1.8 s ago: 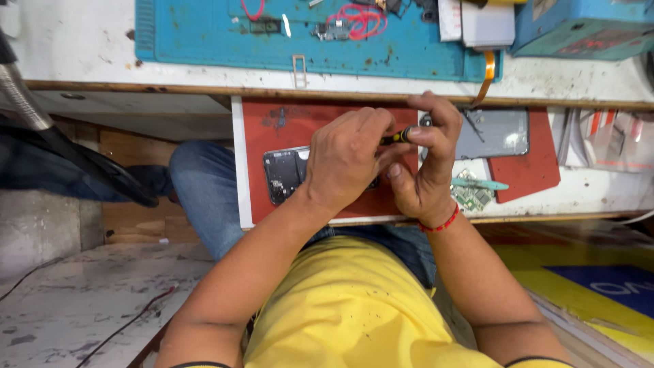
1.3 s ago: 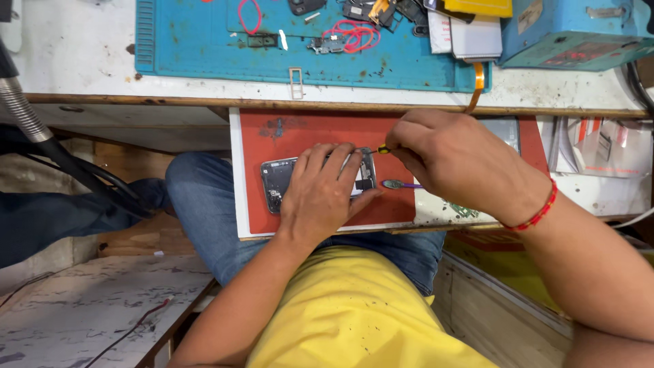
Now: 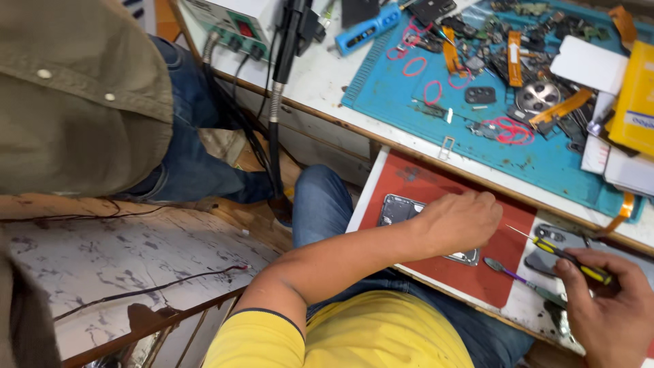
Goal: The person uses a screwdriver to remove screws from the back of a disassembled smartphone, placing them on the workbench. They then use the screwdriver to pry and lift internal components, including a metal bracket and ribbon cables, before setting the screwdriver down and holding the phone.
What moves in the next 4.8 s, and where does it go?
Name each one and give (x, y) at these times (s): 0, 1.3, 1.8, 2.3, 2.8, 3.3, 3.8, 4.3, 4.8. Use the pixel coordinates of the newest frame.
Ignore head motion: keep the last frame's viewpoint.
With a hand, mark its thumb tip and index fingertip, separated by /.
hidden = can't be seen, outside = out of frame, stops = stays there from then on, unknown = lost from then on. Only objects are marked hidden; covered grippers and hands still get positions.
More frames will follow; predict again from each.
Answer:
yellow and black screwdriver: (562, 255) (535, 267) (524, 254) (516, 246) (517, 239) (503, 239) (514, 237) (501, 235) (510, 239)
opened smartphone with exposed battery: (425, 227) (438, 230) stops
left hand: (481, 228)/(478, 216) (472, 269)/(475, 240) (472, 266)/(475, 238) (469, 267)/(474, 239) (470, 267)/(475, 239) (469, 265)/(474, 237) (468, 262)/(471, 236) (465, 263)/(471, 236) (476, 246)/(481, 233)
right hand: (561, 261)/(580, 262) (536, 266)/(550, 274) (521, 255)/(535, 255) (525, 260)/(526, 247) (518, 243)/(535, 244) (516, 253)/(519, 248) (513, 242)/(524, 218) (509, 246)/(509, 228) (513, 245)/(514, 224)

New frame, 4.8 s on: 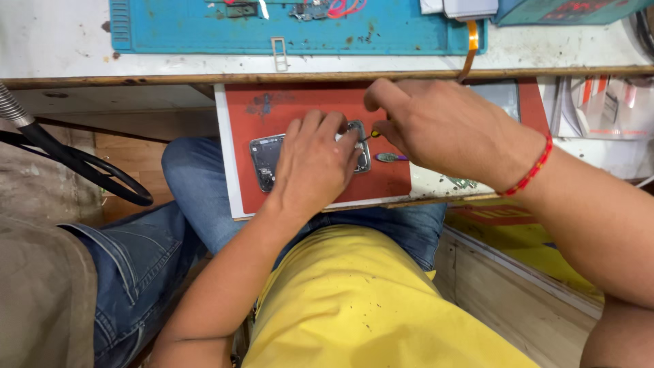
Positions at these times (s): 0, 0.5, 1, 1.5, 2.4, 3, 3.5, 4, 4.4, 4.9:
yellow and black screwdriver: (378, 133) (422, 122) (436, 154) (432, 159) (404, 130) (398, 134) (373, 130) (382, 136) (387, 121) (368, 130)
opened smartphone with exposed battery: (310, 156) (318, 158) (322, 161) (322, 161) (316, 161) (312, 160) (311, 158) (311, 164) (310, 156) (309, 156)
left hand: (358, 152)/(355, 136) (352, 148)/(355, 147) (354, 142)/(352, 135) (355, 52)/(352, 48) (362, 176)/(355, 155) (362, 175)/(353, 153) (358, 177)/(352, 152) stops
right hand: (383, 137)/(374, 115) (424, 129)/(436, 107) (437, 160)/(460, 150) (435, 164)/(455, 161) (393, 131)/(437, 122) (387, 134)/(425, 127) (361, 141)/(387, 123) (367, 145)/(397, 128) (379, 129)/(386, 100) (378, 135)/(373, 115)

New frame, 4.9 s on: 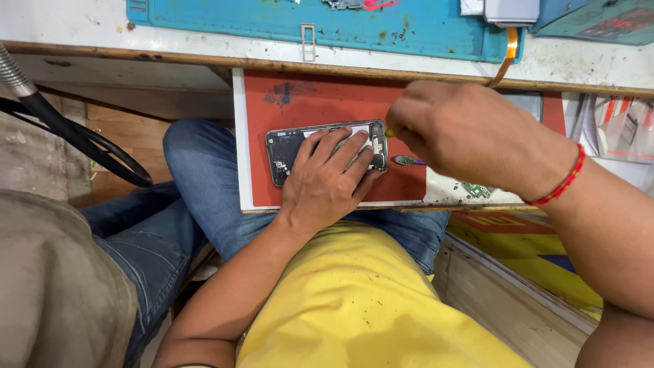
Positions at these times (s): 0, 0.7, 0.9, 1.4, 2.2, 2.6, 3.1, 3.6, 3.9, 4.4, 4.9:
yellow and black screwdriver: (392, 132) (410, 126) (413, 131) (434, 141) (448, 160) (448, 160) (478, 162) (437, 152) (435, 156) (415, 158) (412, 148)
left hand: (373, 173)/(368, 150) (373, 162)/(368, 144) (370, 157)/(367, 139) (360, 149)/(362, 148) (364, 142)/(361, 132) (387, 42)/(388, 39) (378, 148)/(375, 131) (381, 183)/(379, 166) (381, 183)/(378, 163) (377, 182)/(376, 161) (387, 177)/(390, 140)
right hand: (403, 137)/(400, 117) (405, 138)/(406, 113) (407, 138)/(412, 113) (432, 146)/(448, 120) (445, 168)/(472, 159) (443, 164)/(470, 158) (475, 156)/(512, 150) (426, 150)/(475, 153) (424, 153)/(471, 156) (392, 165)/(425, 161) (414, 165)/(438, 151)

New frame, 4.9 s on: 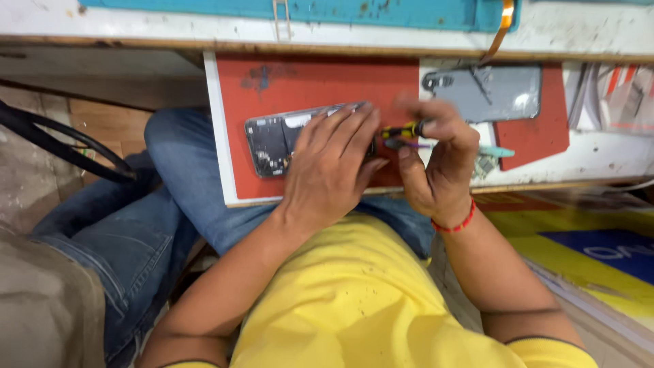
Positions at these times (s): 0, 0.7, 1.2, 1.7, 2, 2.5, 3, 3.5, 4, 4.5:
yellow and black screwdriver: (401, 132) (408, 152) (402, 143) (407, 135) (393, 132) (419, 132) (455, 144) (449, 140) (431, 157) (422, 166)
left hand: (376, 163)/(377, 124) (394, 162)/(410, 128) (396, 160)/(399, 129) (387, 158)/(386, 121) (371, 164)/(361, 137) (366, 144)/(364, 141) (370, 135)/(365, 125) (366, 20)/(361, 15) (359, 172)/(357, 153) (351, 169)/(353, 153)
right hand: (403, 149)/(428, 134) (403, 159)/(418, 144) (408, 159)/(419, 144) (391, 140)/(430, 112) (400, 141)/(410, 121) (420, 139)/(427, 124) (460, 147)/(476, 139) (453, 146)/(466, 144) (431, 157)/(451, 161) (423, 166)/(441, 169)

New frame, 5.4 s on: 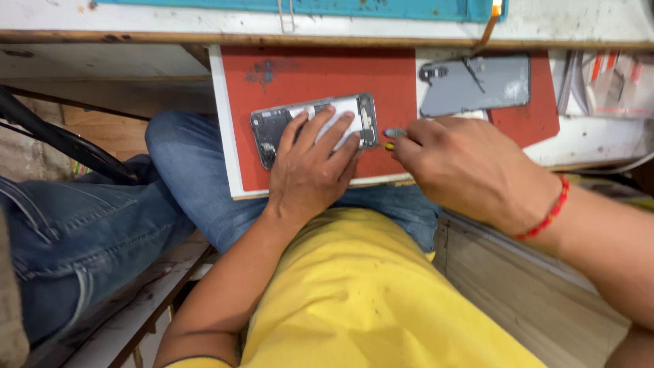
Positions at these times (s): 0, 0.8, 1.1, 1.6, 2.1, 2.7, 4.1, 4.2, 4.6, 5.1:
yellow and black screwdriver: (392, 147) (393, 132) (406, 128) (404, 128) (409, 126) (426, 128) (451, 123) (457, 122) (454, 120) (426, 133)
opened smartphone with exposed battery: (314, 131) (313, 127) (314, 126) (313, 126) (315, 125) (315, 125) (341, 121) (341, 121) (317, 127) (315, 129)
left hand: (354, 153)/(353, 135) (356, 153)/(354, 133) (355, 151)/(353, 131) (354, 151)/(354, 132) (358, 151)/(356, 134) (357, 144)/(361, 142) (372, 5)/outside (378, 16)/outside (366, 150)/(362, 132) (363, 148)/(358, 135)
right hand: (418, 156)/(411, 150) (403, 144)/(408, 125) (402, 138)/(407, 119) (402, 134)/(410, 106) (402, 139)/(412, 111) (418, 138)/(439, 113) (450, 133)/(480, 130) (456, 130)/(487, 126) (452, 121)/(504, 95) (412, 132)/(468, 133)

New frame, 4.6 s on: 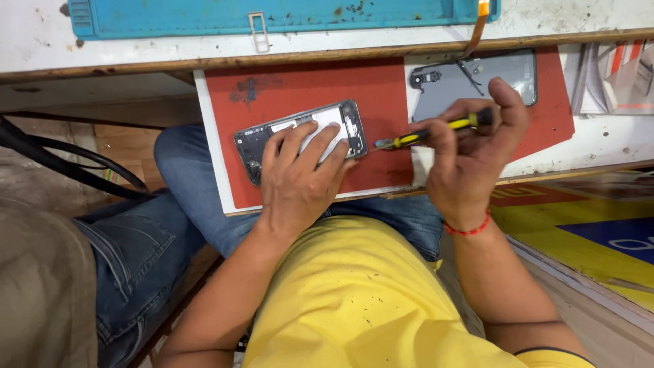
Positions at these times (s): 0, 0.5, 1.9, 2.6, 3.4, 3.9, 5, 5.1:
yellow and black screwdriver: (437, 130) (406, 144) (391, 148) (357, 150) (373, 140) (386, 129) (431, 120) (427, 121)
left hand: (352, 161)/(345, 144) (349, 159)/(343, 146) (348, 158)/(342, 142) (346, 156)/(341, 142) (342, 157)/(341, 143) (344, 159)/(342, 145) (358, 6)/(351, 3) outside
right hand: (435, 131)/(487, 103) (395, 142)/(445, 144) (390, 154)/(398, 136) (372, 150)/(374, 137) (376, 148)/(386, 124) (390, 143)/(396, 124) (431, 128)/(444, 127) (432, 133)/(441, 131)

